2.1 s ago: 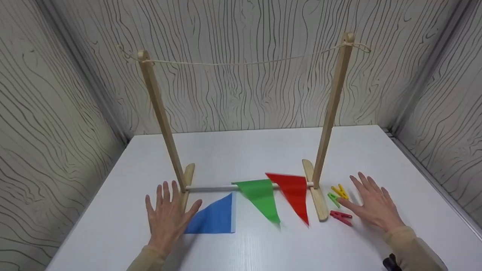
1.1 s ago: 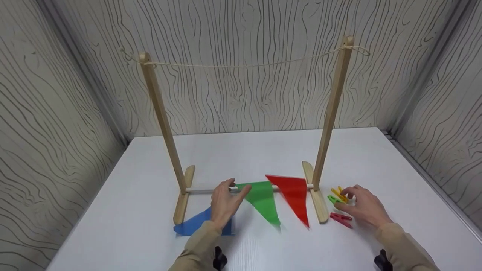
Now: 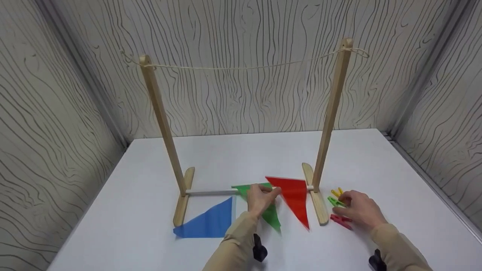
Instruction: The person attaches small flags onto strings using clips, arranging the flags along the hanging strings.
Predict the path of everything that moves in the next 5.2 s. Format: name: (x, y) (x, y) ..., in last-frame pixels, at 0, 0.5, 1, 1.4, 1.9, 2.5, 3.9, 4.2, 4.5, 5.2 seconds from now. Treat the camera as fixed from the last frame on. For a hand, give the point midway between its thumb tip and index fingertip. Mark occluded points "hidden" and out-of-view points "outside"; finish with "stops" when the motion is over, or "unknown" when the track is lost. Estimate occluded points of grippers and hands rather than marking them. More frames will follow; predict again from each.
red triangular flag: (293, 193) (293, 193) (293, 193) (294, 195) (290, 195) (284, 191) (277, 166) (276, 159) (274, 152) (275, 145)
green clothespin: (335, 202) (335, 202) (335, 202) (336, 203) (337, 196) (335, 191) (335, 161) (335, 155) (337, 150) (335, 123)
left hand: (281, 196) (286, 195) (286, 197) (289, 194) (280, 185) (279, 182) (272, 154) (274, 147) (273, 142) (273, 127)
right hand: (342, 211) (343, 211) (342, 212) (342, 212) (343, 206) (339, 200) (344, 164) (345, 157) (344, 150) (349, 123)

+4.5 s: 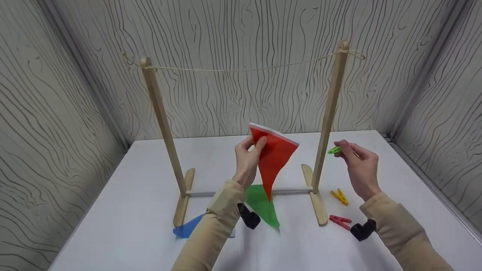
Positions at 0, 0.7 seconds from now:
green clothespin: (335, 151) (333, 124)
left hand: (272, 143) (272, 128)
right hand: (342, 151) (347, 123)

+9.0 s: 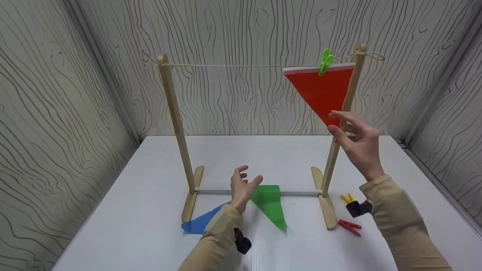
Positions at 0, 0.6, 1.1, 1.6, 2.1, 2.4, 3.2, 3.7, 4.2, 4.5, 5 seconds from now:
green triangular flag: (268, 200) (268, 200) (268, 200) (267, 200) (267, 199) (263, 198) (260, 196) (256, 183) (256, 189) (256, 184) (256, 174)
yellow clothespin: (348, 199) (348, 199) (348, 199) (348, 199) (349, 198) (350, 197) (348, 195) (344, 189) (341, 188) (341, 185) (339, 176)
left hand: (260, 178) (255, 192) (253, 195) (253, 195) (252, 193) (250, 189) (252, 183) (250, 178) (250, 176) (244, 171) (249, 167)
right hand: (336, 128) (339, 161) (346, 179) (349, 190) (351, 198) (349, 199) (350, 200) (345, 195) (343, 189) (342, 182) (348, 173)

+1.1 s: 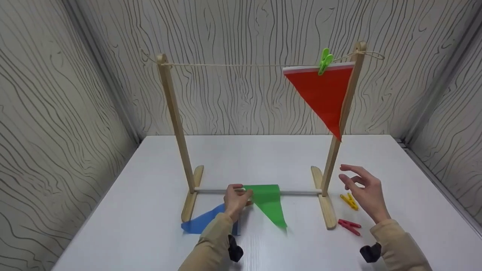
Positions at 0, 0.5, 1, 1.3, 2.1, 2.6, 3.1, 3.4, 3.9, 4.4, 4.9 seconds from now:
green triangular flag: (267, 199) (267, 200) (267, 198) (263, 197) (259, 195) (256, 183) (256, 188) (256, 184) (255, 174) (259, 168) (257, 158)
yellow clothespin: (349, 201) (349, 201) (349, 198) (349, 197) (348, 195) (344, 189) (341, 187) (341, 184) (339, 175) (341, 167) (345, 156)
left hand: (253, 195) (253, 194) (252, 192) (250, 189) (252, 182) (250, 178) (249, 175) (244, 170) (248, 166) (248, 159) (245, 148)
right hand: (346, 178) (349, 189) (351, 198) (349, 199) (350, 199) (345, 195) (343, 188) (342, 182) (348, 173) (351, 167) (356, 155)

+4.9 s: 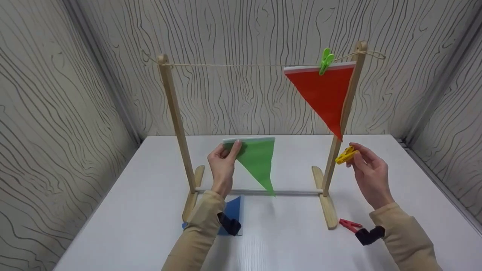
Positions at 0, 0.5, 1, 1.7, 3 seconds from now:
green triangular flag: (258, 158) (260, 148) (259, 141) (260, 128) (258, 108)
yellow clothespin: (346, 156) (343, 142) (331, 127) (315, 103) (289, 66)
left hand: (246, 148) (245, 139) (243, 129) (242, 114) (239, 92)
right hand: (357, 155) (356, 144) (344, 128) (330, 104) (303, 66)

